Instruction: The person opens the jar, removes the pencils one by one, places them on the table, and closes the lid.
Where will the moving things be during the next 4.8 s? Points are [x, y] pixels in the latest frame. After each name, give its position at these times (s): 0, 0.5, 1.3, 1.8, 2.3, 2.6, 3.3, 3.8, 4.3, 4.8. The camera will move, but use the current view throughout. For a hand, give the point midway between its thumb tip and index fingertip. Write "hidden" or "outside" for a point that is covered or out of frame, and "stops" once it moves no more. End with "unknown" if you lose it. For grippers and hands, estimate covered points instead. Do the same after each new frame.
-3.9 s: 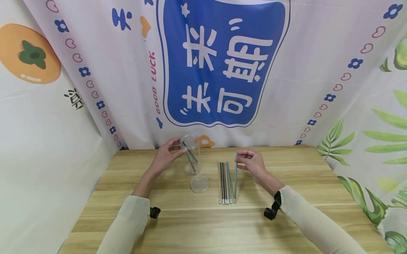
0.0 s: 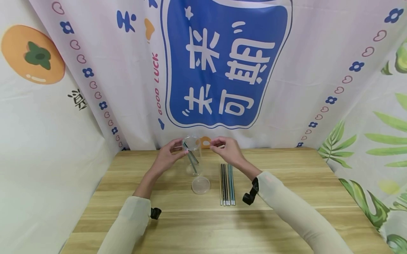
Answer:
teal pencil: [191, 159] [191, 159] [191, 159] [191, 159] [192, 159] [192, 159] [191, 159] [190, 155] [191, 148] [195, 140]
right hand: [205, 146] [194, 141] [183, 140] [181, 144] [181, 144] [181, 145] [180, 145] [180, 141] [187, 131] [195, 124]

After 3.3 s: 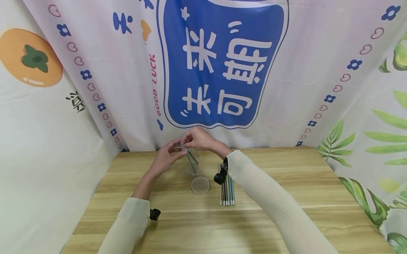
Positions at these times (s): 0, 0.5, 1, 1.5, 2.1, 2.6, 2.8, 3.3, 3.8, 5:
teal pencil: [190, 159] [189, 155] [189, 149] [194, 141] [199, 135] [205, 128] [209, 127] [219, 134] [228, 153] [238, 180]
right hand: [179, 146] [179, 141] [185, 132] [193, 124] [202, 117] [214, 110] [218, 109] [225, 113] [229, 129] [233, 156]

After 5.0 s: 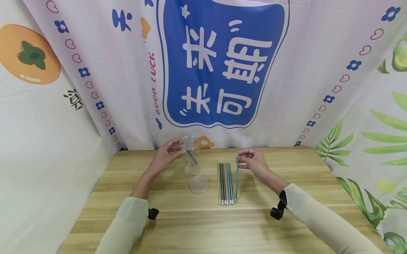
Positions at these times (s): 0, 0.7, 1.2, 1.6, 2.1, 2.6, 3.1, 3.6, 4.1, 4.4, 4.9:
right hand: [232, 156] [231, 157] [230, 161] [229, 163] [227, 164] [227, 165] [227, 165] [222, 158] [208, 150] [203, 147] [194, 141]

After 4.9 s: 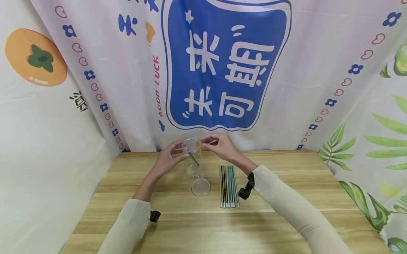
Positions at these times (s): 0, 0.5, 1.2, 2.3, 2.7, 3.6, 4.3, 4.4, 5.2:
black pencil: [193, 157] [193, 157] [193, 157] [193, 157] [193, 157] [193, 158] [190, 154] [189, 152] [194, 142]
right hand: [196, 143] [188, 141] [182, 146] [182, 149] [182, 149] [181, 149] [182, 141] [182, 140] [194, 128]

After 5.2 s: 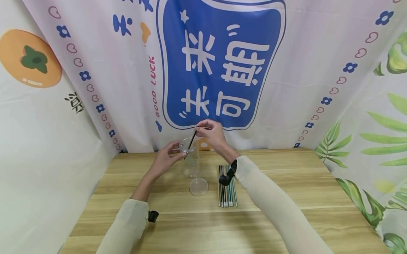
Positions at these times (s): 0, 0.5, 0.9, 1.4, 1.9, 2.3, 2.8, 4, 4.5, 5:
black pencil: [191, 142] [198, 136] [203, 130] [210, 126] [220, 130] [228, 139] [235, 157] [240, 183] stops
right hand: [191, 128] [200, 120] [208, 116] [219, 111] [231, 114] [238, 121] [239, 136] [234, 160] [232, 163] [231, 165]

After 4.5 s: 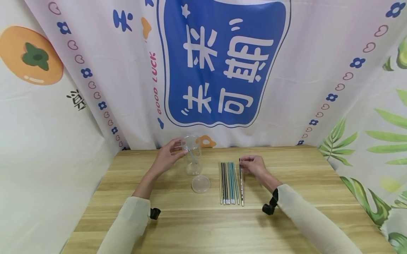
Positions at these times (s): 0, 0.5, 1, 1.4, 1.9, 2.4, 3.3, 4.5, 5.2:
right hand: [235, 161] [233, 163] [231, 164] [231, 164] [230, 164] [228, 158] [204, 145] [185, 141] [182, 145]

